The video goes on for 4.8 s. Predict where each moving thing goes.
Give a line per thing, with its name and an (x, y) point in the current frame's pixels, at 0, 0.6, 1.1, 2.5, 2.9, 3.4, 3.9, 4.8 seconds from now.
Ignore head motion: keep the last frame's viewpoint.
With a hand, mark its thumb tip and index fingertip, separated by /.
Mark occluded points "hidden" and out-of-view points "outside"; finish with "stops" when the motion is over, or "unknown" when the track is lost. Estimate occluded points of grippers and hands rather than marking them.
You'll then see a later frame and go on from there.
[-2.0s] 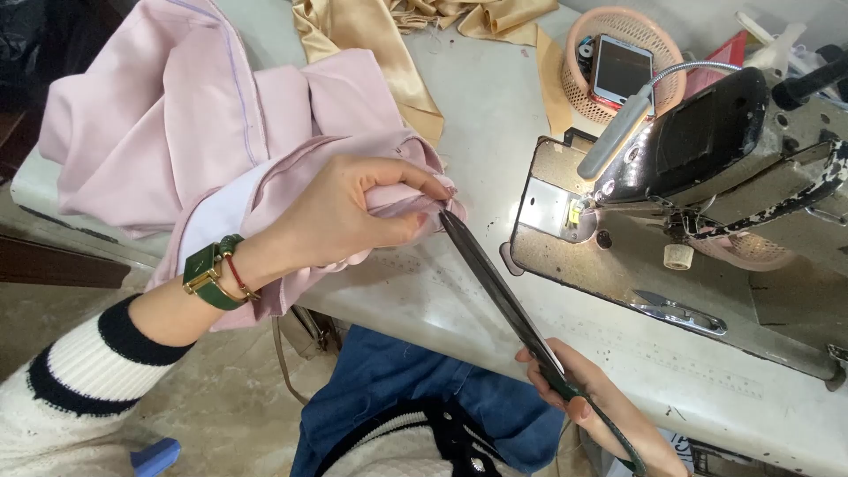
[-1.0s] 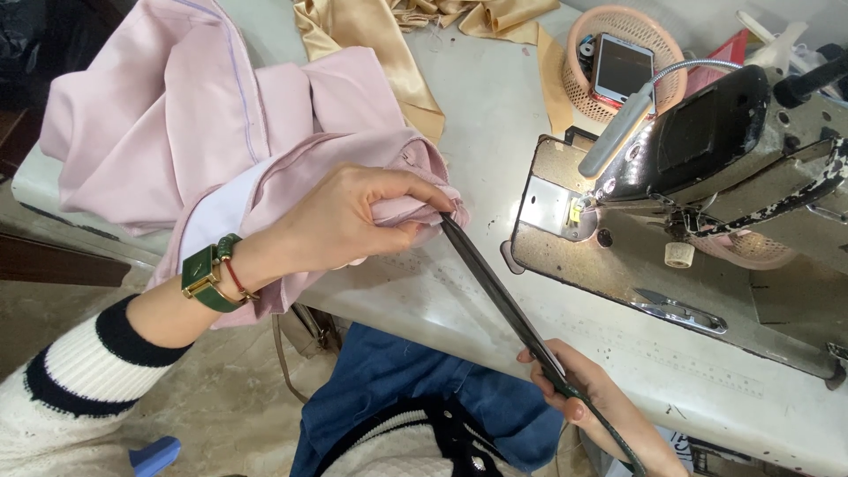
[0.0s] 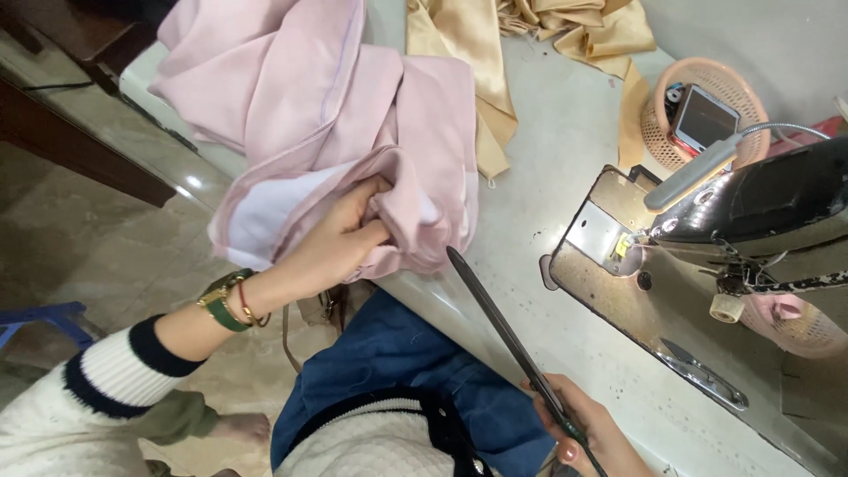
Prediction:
pink garment: (331, 139) (330, 127) (337, 118) stops
large black tailor's scissors with green handles: (537, 379) (523, 349) (605, 253) (590, 321) (588, 334) (590, 330) (591, 330) (582, 338)
left hand: (404, 222)/(414, 202) (454, 218)/(421, 170) (472, 225)/(467, 167) (448, 202)/(443, 194) (451, 200)/(454, 195) (454, 207)/(458, 193) (459, 209)/(464, 202) (468, 215)/(469, 206)
right hand: (538, 411)/(520, 384) (494, 406)/(536, 341) (531, 287)/(545, 271) (573, 379)/(580, 316) (559, 393)/(598, 337) (561, 387)/(606, 329) (561, 382)/(605, 328) (560, 384)/(581, 342)

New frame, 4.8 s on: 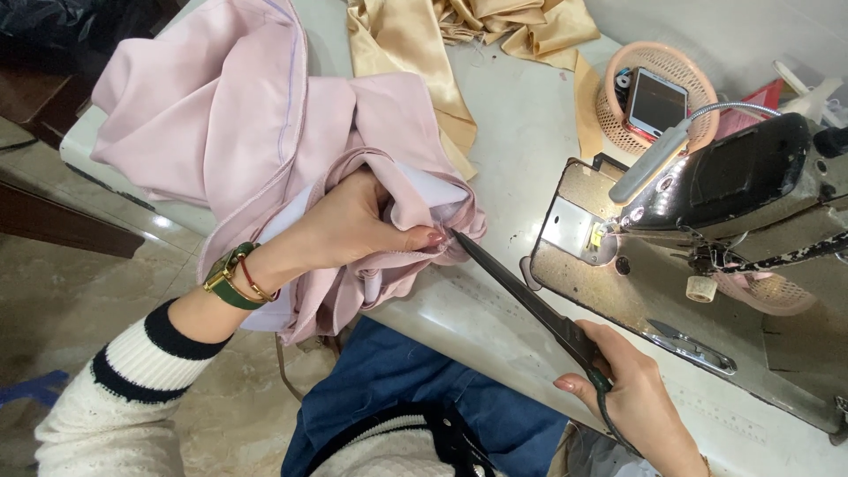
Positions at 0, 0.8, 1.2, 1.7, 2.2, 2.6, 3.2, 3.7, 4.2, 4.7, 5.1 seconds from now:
pink garment: (286, 162) (315, 157) (390, 185) (358, 147) (345, 142) (335, 142) (330, 151) (332, 149) (357, 153) (340, 163) (330, 169)
large black tailor's scissors with green handles: (570, 334) (707, 398) (787, 417) (757, 362) stops
left hand: (440, 236)/(440, 226) (436, 193)/(440, 196) (568, 104)/(568, 69) (514, 151)/(503, 125) (521, 117)/(527, 128) (511, 147)/(481, 175) (486, 164)/(481, 162) (462, 155)/(462, 171) (505, 191)/(504, 168) (500, 245)/(503, 237) (496, 244)/(505, 239)
right hand: (557, 378)/(571, 332) (680, 445)/(726, 405) (745, 444)/(797, 408) (749, 406)/(771, 364) (552, 387)/(524, 358) (516, 177)/(520, 155) (498, 172)/(487, 173) (492, 182)/(501, 175) (645, 303)/(666, 288) (503, 252)/(506, 252) (514, 261)/(510, 260)

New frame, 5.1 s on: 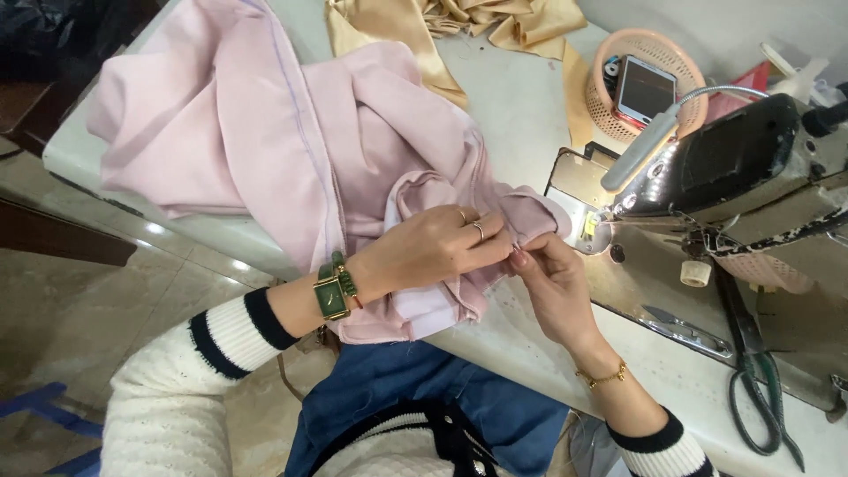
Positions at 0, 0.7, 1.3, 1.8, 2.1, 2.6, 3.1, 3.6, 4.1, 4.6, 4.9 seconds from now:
pink garment: (325, 166) (350, 148) (331, 144) (338, 145) (341, 141) (335, 143) (320, 144) (329, 164) (320, 170) (319, 173) (328, 192)
left hand: (494, 234)/(503, 229) (506, 217)/(516, 216) (508, 193)/(509, 197) (522, 216)/(514, 217) (522, 240)/(517, 241) (504, 219)/(512, 193) (497, 368)/(517, 300) (282, 216)/(246, 205) (236, 209)/(244, 187) (341, 328)/(347, 331) (415, 183)/(467, 163)
right hand: (512, 251)/(508, 250) (512, 230)/(502, 235) (504, 229)/(494, 230) (509, 230)/(496, 222) (495, 227)/(489, 209) (471, 201)/(472, 160) (479, 204)/(491, 160) (539, 187)/(533, 165) (498, 323)/(499, 251) (508, 231)/(513, 223) (509, 213)/(500, 213)

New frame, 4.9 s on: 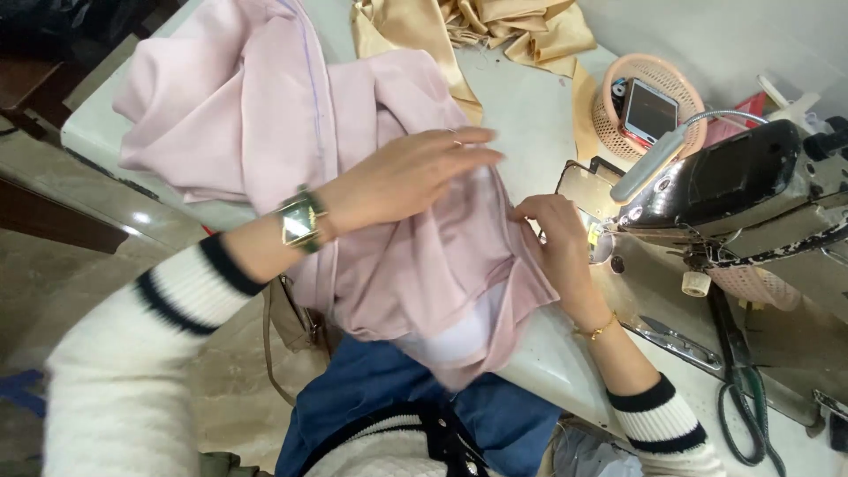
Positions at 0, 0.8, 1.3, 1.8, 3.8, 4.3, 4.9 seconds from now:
pink garment: (351, 186) (357, 160) (355, 156) (346, 157) outside (464, 459) (460, 439)
left hand: (439, 181)/(491, 165) (509, 188)/(517, 179) (515, 156)/(500, 171) (500, 136)/(482, 148) (622, 331)/(610, 316) (531, 467)/(550, 384) (514, 430)/(521, 413)
right hand: (521, 218)/(513, 216) (527, 208)/(502, 185) (500, 191)/(488, 193) (522, 212)/(503, 201) outside (554, 412)/(538, 405) (548, 361)/(539, 392)

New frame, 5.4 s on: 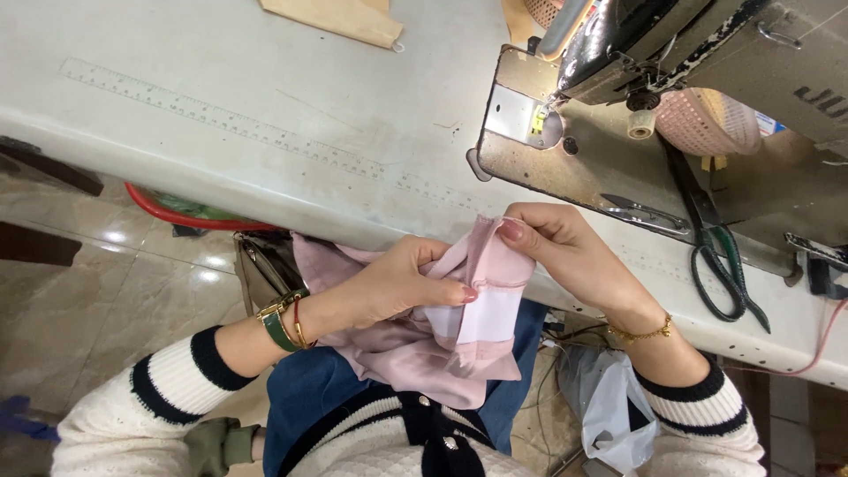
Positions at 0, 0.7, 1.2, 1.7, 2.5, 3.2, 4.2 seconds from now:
pink garment: (424, 321) (426, 318) (428, 319) (433, 326) (503, 344) (413, 305) (219, 194)
left hand: (469, 300)/(471, 288) (484, 289)/(472, 284) (478, 279)/(484, 261) (494, 296)/(493, 280) (385, 315)/(371, 300) (270, 265)/(247, 261) (40, 87)/(3, 43)
right hand: (503, 219)/(507, 256) (505, 216)/(494, 243) (500, 279)/(488, 273) (503, 285)/(490, 268) (717, 420)/(684, 402) (628, 309)/(626, 298) (365, 196)/(375, 183)

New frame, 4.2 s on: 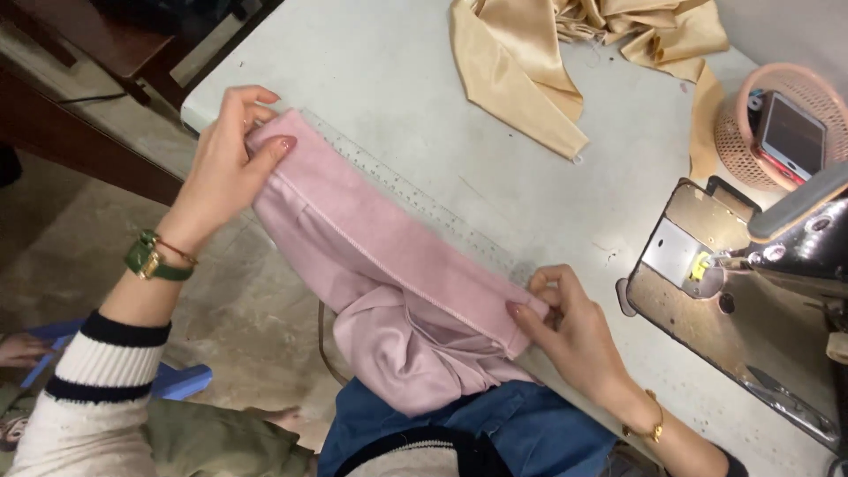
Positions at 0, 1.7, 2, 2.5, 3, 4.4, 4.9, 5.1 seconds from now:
pink garment: (391, 272) (408, 251) (414, 251) (417, 245) (411, 246) (399, 245) (409, 241) (407, 241)
right hand: (514, 311)/(528, 300) (529, 330)/(531, 341) (510, 328)/(531, 319) (535, 301)/(548, 309) (538, 301)/(553, 294) (526, 307)/(565, 299) stops

